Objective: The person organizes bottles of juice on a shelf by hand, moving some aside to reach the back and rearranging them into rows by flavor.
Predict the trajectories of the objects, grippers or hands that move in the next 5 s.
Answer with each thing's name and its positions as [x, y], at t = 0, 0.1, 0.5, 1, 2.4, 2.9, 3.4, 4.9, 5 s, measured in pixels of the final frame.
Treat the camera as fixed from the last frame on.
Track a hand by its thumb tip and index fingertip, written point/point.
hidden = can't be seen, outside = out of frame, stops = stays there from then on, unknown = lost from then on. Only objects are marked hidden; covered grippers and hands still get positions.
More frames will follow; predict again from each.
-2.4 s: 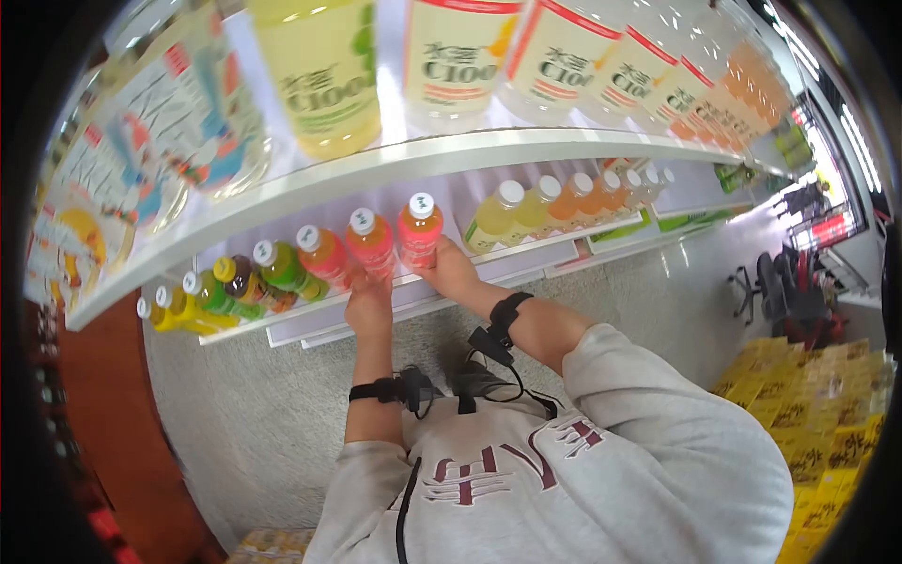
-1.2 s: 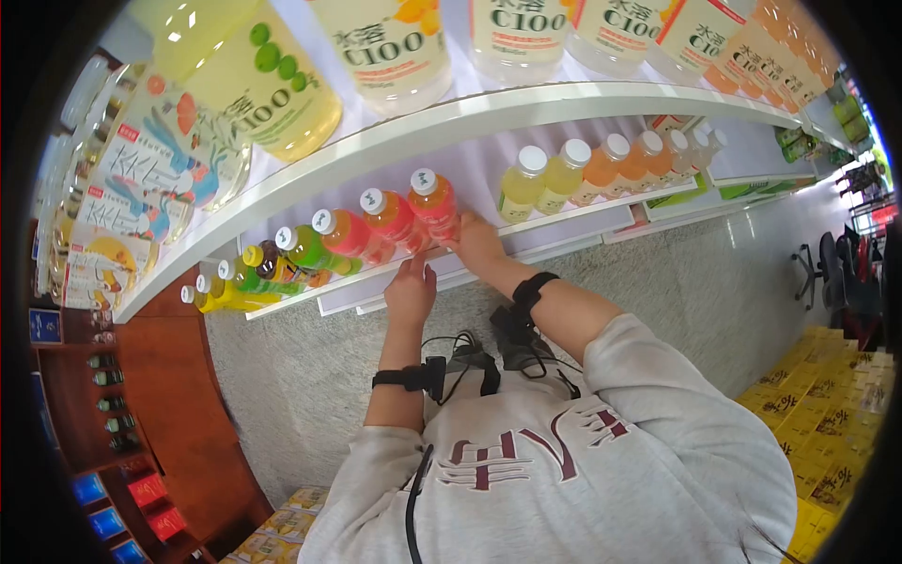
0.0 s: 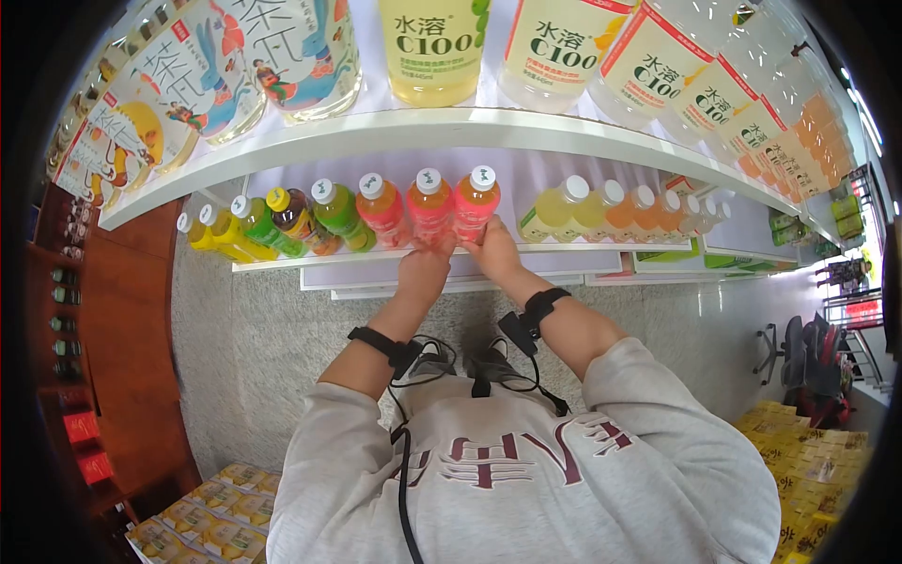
yellow-green juice bottle: [552, 210] [552, 210] [552, 210] [552, 210] [536, 208] [521, 206] [517, 208] stops
yellow-green juice bottle: [586, 213] [586, 213] [586, 213] [586, 213] [583, 208] [568, 203] [557, 204] stops
left hand: [438, 257]/[448, 238] [436, 258]/[447, 237] [436, 266]/[447, 236] [434, 269]/[445, 240] [541, 238]/[516, 213] [526, 239]/[499, 214] [517, 245]/[498, 229] [545, 281]/[532, 284] [554, 285]/[542, 285]
right hand: [464, 242]/[483, 222] [465, 242]/[482, 222] [463, 243]/[483, 225] [465, 243]/[485, 224] [557, 235]/[579, 223] [547, 231]/[563, 210] [539, 234]/[552, 210] stops

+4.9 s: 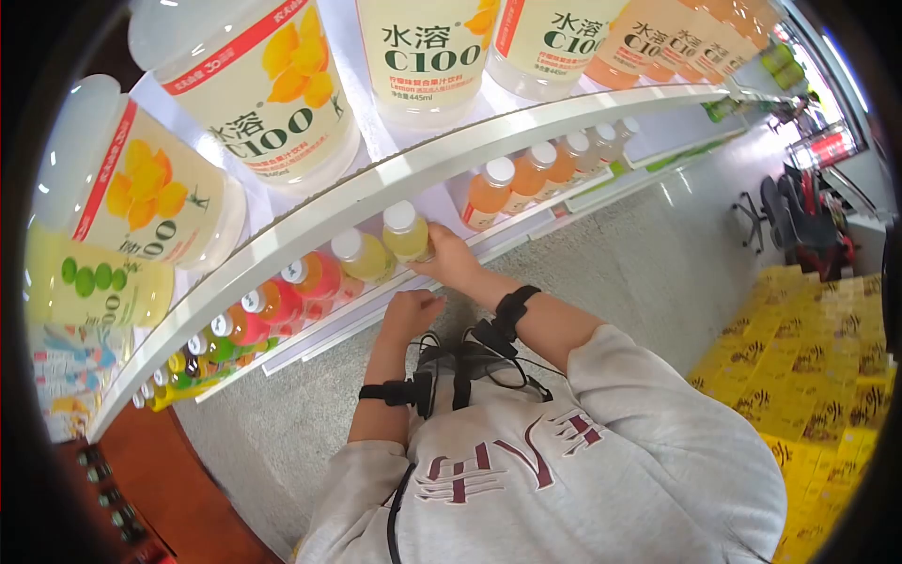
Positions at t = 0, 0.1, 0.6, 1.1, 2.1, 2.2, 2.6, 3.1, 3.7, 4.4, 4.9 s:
orange juice bottle: [488, 193] [488, 193] [488, 193] [512, 184] [472, 209] [464, 212] [462, 212] [466, 213] [499, 217] stops
orange juice bottle: [528, 175] [528, 175] [528, 175] [527, 177] [519, 190] [509, 194] [491, 201] [485, 201] [494, 201] stops
orange juice bottle: [561, 164] [561, 164] [561, 164] [561, 164] [561, 164] [561, 164] [561, 164] [561, 164] [586, 171] [560, 170] [540, 179]
left hand: [442, 301]/[433, 307] [452, 302]/[443, 305] [472, 281]/[474, 265] [512, 177]/[488, 153] [457, 210]/[456, 180] [447, 213]/[450, 184] [447, 207]/[451, 178] [451, 213]/[450, 182] [471, 204]/[464, 168] [576, 159]/[578, 134] [555, 171]/[555, 144]
right hand: [410, 265]/[420, 230] [411, 265]/[420, 230] [430, 259]/[436, 221] [548, 197]/[554, 182] [537, 181]/[515, 162] [525, 181]/[504, 164] [503, 187]/[483, 172] [499, 185]/[484, 175] [612, 155]/[602, 123] [607, 153]/[592, 128] [599, 153]/[589, 132]

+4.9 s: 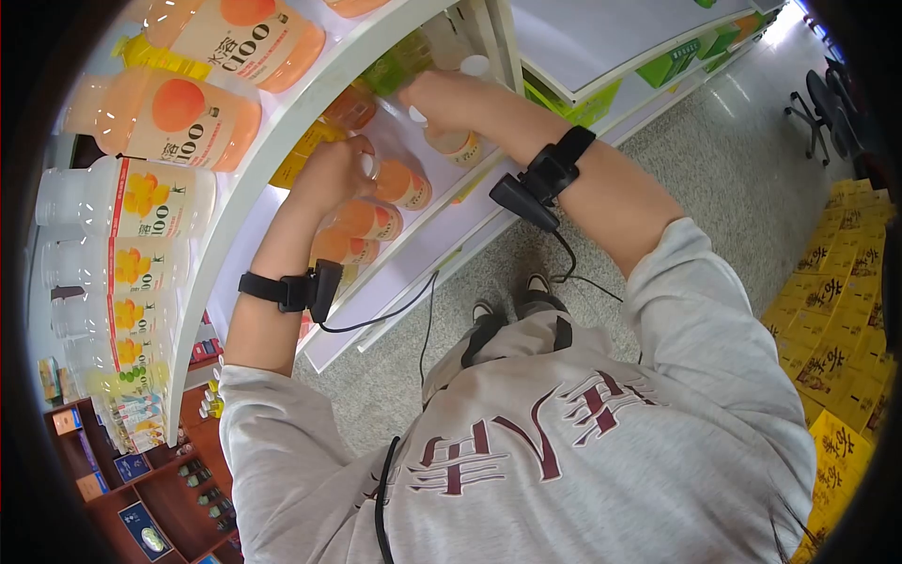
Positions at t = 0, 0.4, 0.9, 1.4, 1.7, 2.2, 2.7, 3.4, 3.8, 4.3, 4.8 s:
cloudy white juice bottle: [450, 138] [423, 160] [427, 154] [434, 156] [429, 154] [431, 159] [432, 164] [426, 152] [422, 166] stops
cloudy white juice bottle: [474, 70] [474, 70] [474, 70] [490, 104] [486, 107] hidden hidden [464, 109] [464, 109] [451, 118] [458, 122]
cloudy white juice bottle: [451, 61] [451, 61] [451, 61] hidden hidden hidden hidden hidden [461, 64] [499, 82] [502, 88]
left hand: [369, 187]/[368, 154] [367, 193]/[363, 159] [379, 169]/[372, 142] [413, 151]/[415, 114] [407, 152]/[409, 122] [425, 131]/[437, 98] [402, 163]/[400, 131] [399, 144]/[387, 110] [385, 134]/[375, 80] [443, 135]/[434, 87] [448, 122]/[447, 84]
right hand: [438, 128]/[417, 110] [415, 153]/[396, 136] [413, 149]/[388, 125] [490, 89]/[458, 77] [482, 93]/[454, 82] [448, 93]/[443, 99] [443, 98]/[438, 90] [408, 36]/[409, 20] [447, 57]/[423, 22] [500, 73]/[483, 50] [503, 79]/[486, 56]

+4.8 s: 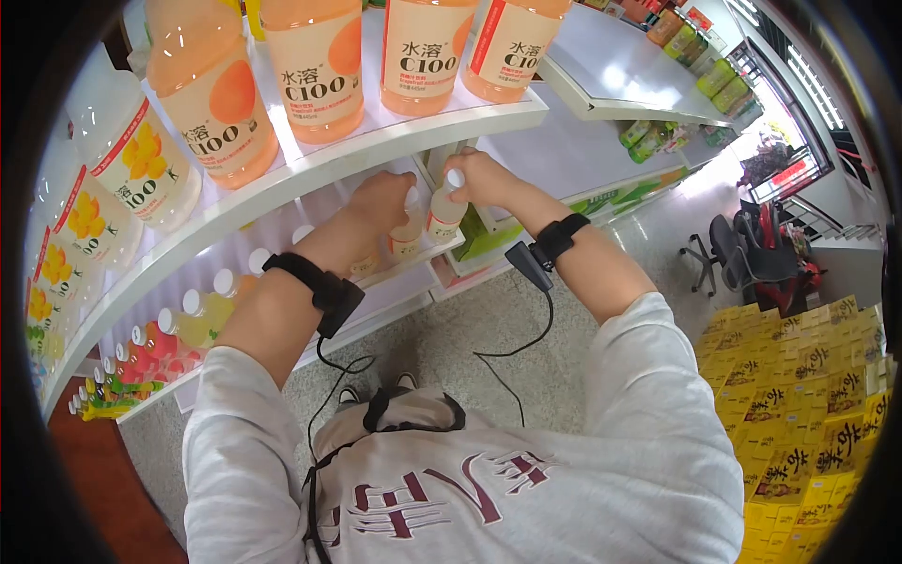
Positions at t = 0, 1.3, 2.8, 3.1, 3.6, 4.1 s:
cloudy white juice bottle: [362, 261] hidden [359, 242] [359, 243] [356, 242] [351, 248]
cloudy white juice bottle: [406, 226] [397, 227] [394, 224] [396, 224] [392, 229] [356, 248]
cloudy white juice bottle: [448, 206] [442, 208] [421, 213] stops
left hand: [398, 223]/[410, 188] [404, 220]/[402, 185] [349, 238]/[364, 209] [351, 237]/[364, 207] [353, 239]/[366, 207] [313, 263]/[324, 222]
right hand: [455, 201]/[448, 175] [454, 201]/[445, 176] [418, 209]/[402, 186] [419, 210]/[404, 190] [413, 211]/[404, 186] [351, 239]/[335, 211]

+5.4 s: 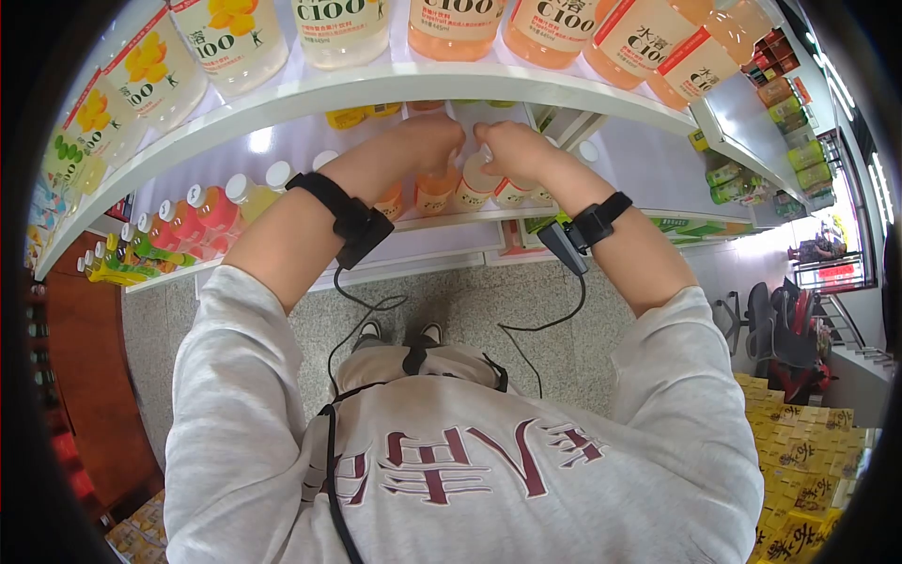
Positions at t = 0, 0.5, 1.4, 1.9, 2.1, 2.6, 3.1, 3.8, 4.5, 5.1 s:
yellow-green juice bottle: [254, 200] [254, 200] [254, 200] [254, 200] [258, 204] [268, 214] [277, 213] [278, 219] [285, 217] [285, 217]
yellow-green juice bottle: [282, 179] [282, 179] [282, 179] [282, 179] [282, 179] [285, 205] [289, 204] [285, 204] [281, 222] [281, 222]
cloudy white juice bottle: [476, 180] [472, 178] [446, 193] [446, 193] [446, 193] hidden hidden hidden hidden hidden
left hand: [431, 174]/[450, 157] [428, 167]/[448, 127] [331, 186]/[344, 169] [332, 184]/[348, 165] [316, 175]/[331, 132] [246, 215]/[255, 181] [248, 209]/[259, 187] [242, 208]/[245, 186] [176, 221]/[159, 204] [176, 212]/[164, 202]
right hand: [491, 169]/[485, 145] [472, 169]/[467, 137] [384, 179]/[379, 151] [379, 178]/[380, 149] [348, 166]/[349, 129] [278, 204]/[282, 169] [281, 199]/[283, 171] [277, 199]/[277, 163] [202, 222]/[202, 189] [205, 218]/[204, 184]

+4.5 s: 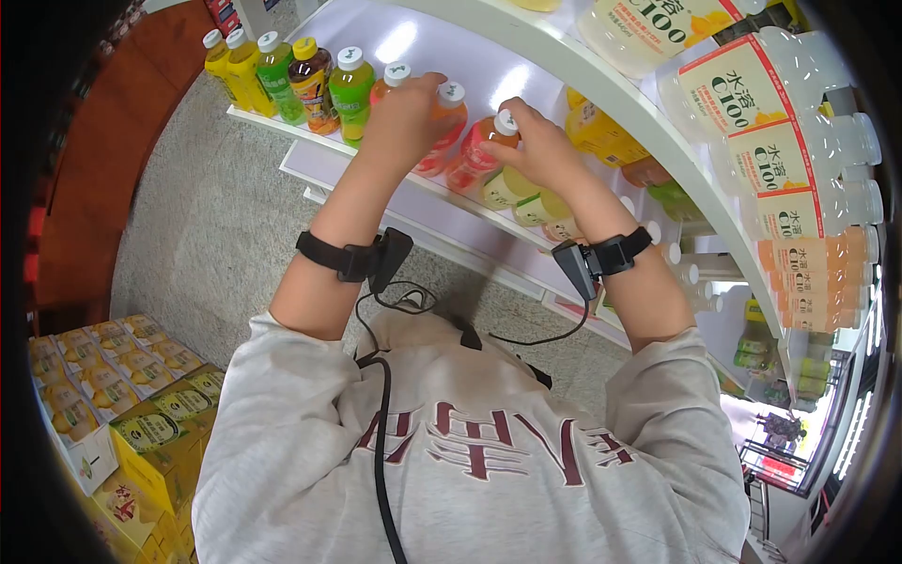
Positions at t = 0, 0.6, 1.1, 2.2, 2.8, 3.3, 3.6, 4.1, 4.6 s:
pink juice bottle: [481, 152] [485, 150] [485, 154] [478, 150] [457, 158] stops
pink juice bottle: [443, 130] [445, 130] [445, 130] [444, 124] [426, 143] stops
pink juice bottle: [388, 89] [388, 89] [388, 89] [388, 89] [392, 115] [393, 114] [384, 112] stops
left hand: [455, 116]/[444, 78] [465, 109]/[450, 82] [466, 109]/[451, 82] [439, 117]/[433, 89] [391, 162]/[374, 147] [381, 161]/[364, 145] [361, 146]/[338, 129] [336, 141]/[309, 130] [329, 136]/[307, 123]
right hand: [486, 148]/[503, 115] [492, 147]/[512, 114] [491, 149]/[510, 115] [487, 145]/[503, 104] [385, 107]/[386, 63] stops

